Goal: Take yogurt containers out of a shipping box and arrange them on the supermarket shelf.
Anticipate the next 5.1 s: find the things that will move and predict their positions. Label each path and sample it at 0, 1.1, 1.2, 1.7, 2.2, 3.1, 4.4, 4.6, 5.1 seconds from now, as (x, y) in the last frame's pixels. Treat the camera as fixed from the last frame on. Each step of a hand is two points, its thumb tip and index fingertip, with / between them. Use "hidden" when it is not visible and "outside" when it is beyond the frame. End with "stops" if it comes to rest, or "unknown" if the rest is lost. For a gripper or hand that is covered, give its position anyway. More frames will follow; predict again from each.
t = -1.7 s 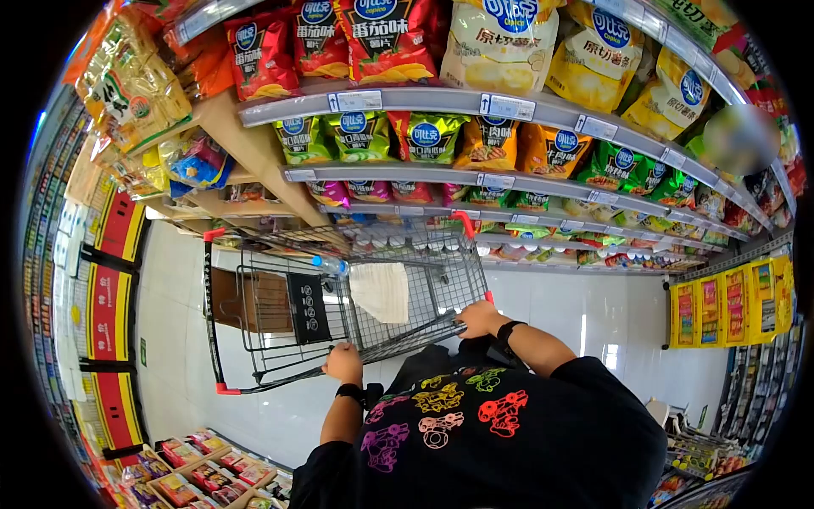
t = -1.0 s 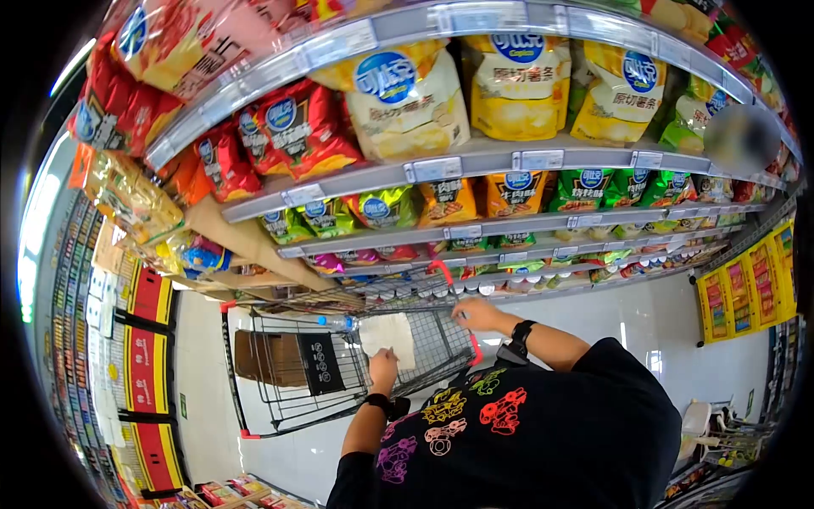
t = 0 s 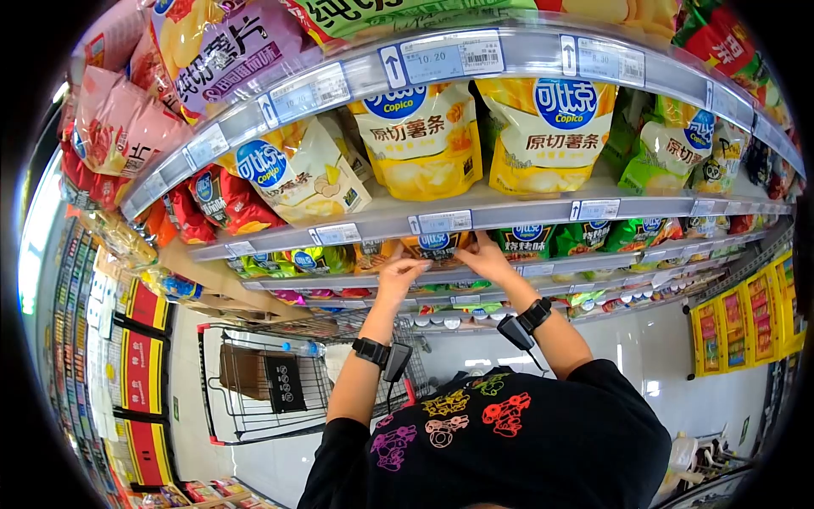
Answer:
orange Copico chip bag: (438, 246) (427, 315) (405, 330) (330, 386) (332, 396) (376, 366) (443, 245) stops
left hand: (423, 267)/(425, 260) (407, 378)/(400, 373) (388, 390)/(380, 386) (322, 440)/(319, 436) (321, 448)/(318, 444) (363, 420)/(363, 414) (451, 278)/(427, 233) (449, 283)/(426, 239) (376, 282)/(414, 258)
right hand: (456, 253)/(470, 221) (439, 339)/(444, 320) (419, 357)/(424, 337) (342, 415)/(342, 394) (337, 426)/(346, 411) (382, 404)/(407, 378) (467, 285)/(483, 239) (467, 289)/(468, 248) (474, 293)/(463, 268)

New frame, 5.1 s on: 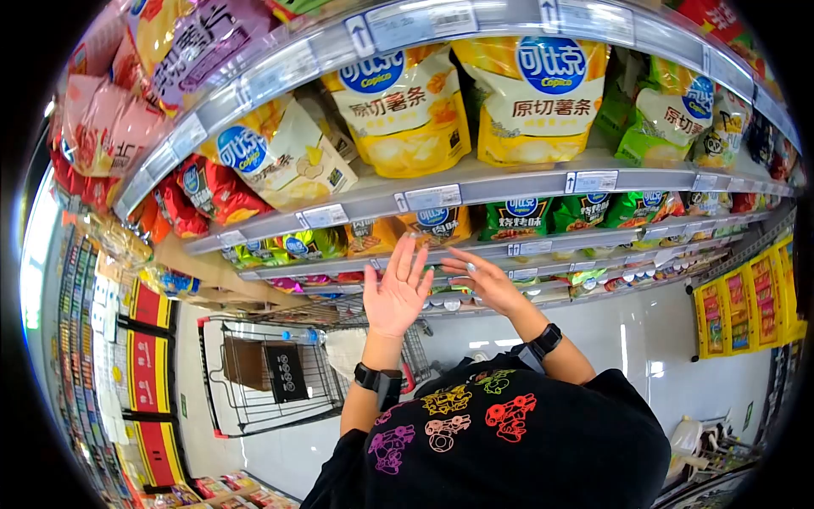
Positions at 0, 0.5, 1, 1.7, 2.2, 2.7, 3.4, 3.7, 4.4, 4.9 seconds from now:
left hand: (364, 263)/(403, 237) (397, 302)/(435, 273) (415, 360)/(433, 336) (361, 437)/(361, 399) (341, 451)/(346, 404) (364, 460)/(364, 430) (350, 448)/(353, 421) (344, 447)/(350, 417) (349, 464)/(354, 434) (345, 463)/(342, 424)
right hand: (467, 272)/(455, 246) (448, 280)/(439, 281) (434, 307)/(431, 325) (372, 372)/(369, 380) (347, 392)/(339, 394) (357, 391)/(358, 405) (370, 386)/(365, 395) (363, 390)/(353, 392) (366, 389)/(362, 397) (343, 405)/(337, 405)

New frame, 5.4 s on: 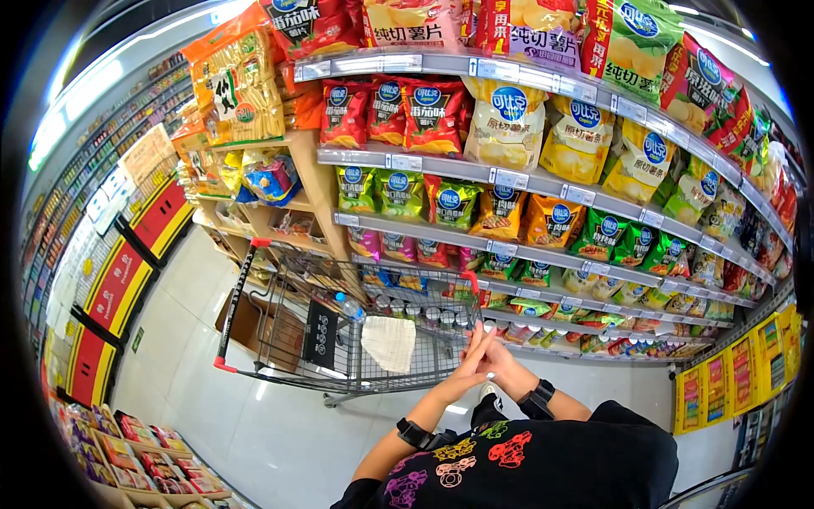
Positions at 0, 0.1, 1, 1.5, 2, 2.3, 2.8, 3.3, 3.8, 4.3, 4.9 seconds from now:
left hand: (493, 375)/(493, 330) (492, 371)/(486, 325) (488, 360)/(467, 312) (492, 387)/(507, 350) (472, 357)/(439, 298) (488, 383)/(480, 323) (466, 365)/(419, 304) (488, 371)/(465, 313) (455, 351)/(412, 300) (483, 382)/(463, 320) (455, 367)/(454, 314)
right hand: (469, 327)/(458, 330) (475, 328)/(463, 327) (463, 318)/(453, 327) (472, 318)/(465, 334) (435, 313)/(422, 310) (451, 307)/(442, 325) (439, 315)/(420, 310) (469, 283)/(461, 317) (432, 318)/(419, 310) (474, 306)/(451, 327) (453, 314)/(448, 319)

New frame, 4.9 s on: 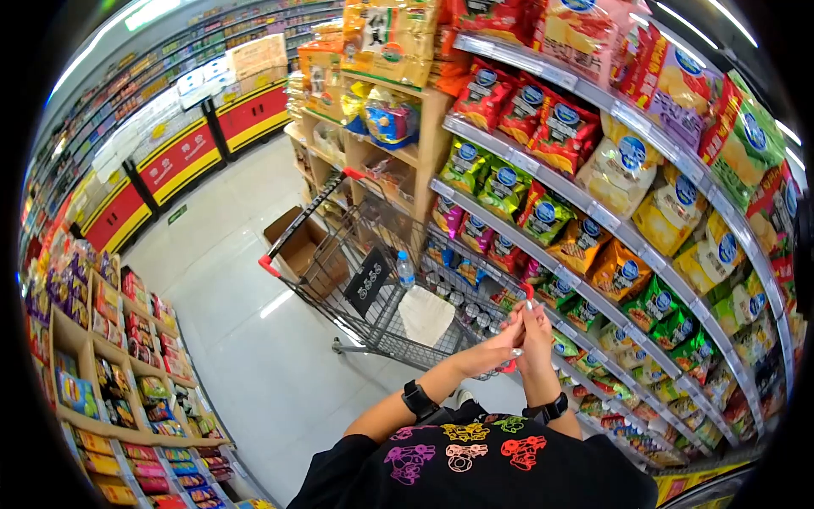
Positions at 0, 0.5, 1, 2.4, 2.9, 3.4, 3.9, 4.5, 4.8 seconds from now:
left hand: (519, 347)/(527, 306) (540, 379)/(546, 325) (568, 294)/(561, 278) (613, 277)/(612, 277) (632, 285)/(635, 280) (632, 327)/(646, 314) (623, 318)/(631, 309) (616, 328)/(625, 326) (606, 343)/(619, 339)
right hand: (527, 305)/(519, 308) (553, 314)/(538, 325) (585, 309)/(598, 299) (645, 295)/(654, 284) (626, 295)/(621, 288) (624, 307)/(623, 300) (611, 307)/(609, 301) (611, 319)/(608, 314) (611, 316)/(607, 312)

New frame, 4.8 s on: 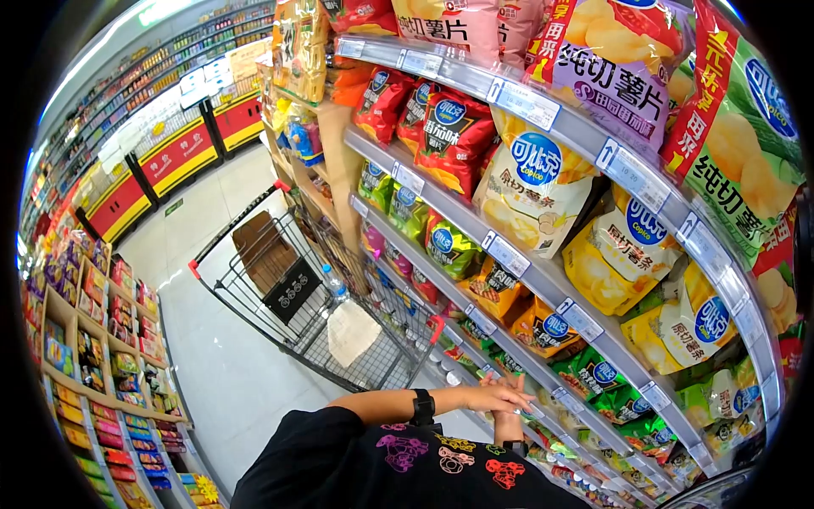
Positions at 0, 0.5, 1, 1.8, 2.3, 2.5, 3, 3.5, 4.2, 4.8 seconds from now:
left hand: (503, 414)/(526, 412) (507, 393)/(527, 358) (519, 398)/(533, 366) (489, 418)/(511, 386) (430, 370)/(436, 330) (384, 346)/(393, 322) (356, 349)/(374, 339) (439, 305)/(439, 303) (527, 332)/(538, 323) (479, 348)/(480, 349)
right hand: (522, 380)/(515, 375) (511, 360)/(500, 358) (529, 363)/(514, 372) (499, 383)/(493, 372) (441, 351)/(434, 342) (401, 344)/(394, 337) (391, 337)/(382, 352) (524, 327)/(518, 319) (553, 347)/(572, 345) (534, 364)/(551, 359)

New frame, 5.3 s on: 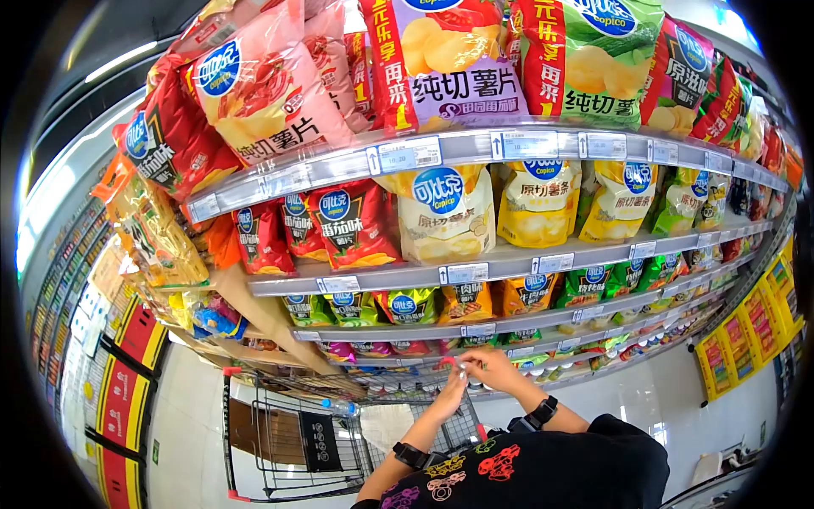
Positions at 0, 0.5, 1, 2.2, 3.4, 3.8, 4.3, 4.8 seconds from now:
left hand: (463, 374)/(464, 361) (468, 376)/(459, 348) (458, 367)/(448, 340) (471, 368)/(453, 339) (527, 364)/(530, 328) (521, 319)/(522, 316) (515, 299)/(516, 297) (513, 304)/(512, 302)
right hand: (468, 367)/(461, 358) (465, 346)/(453, 356) (455, 340)/(440, 342) (454, 332)/(446, 343) (530, 320)/(522, 327) (565, 296)/(560, 292) stops

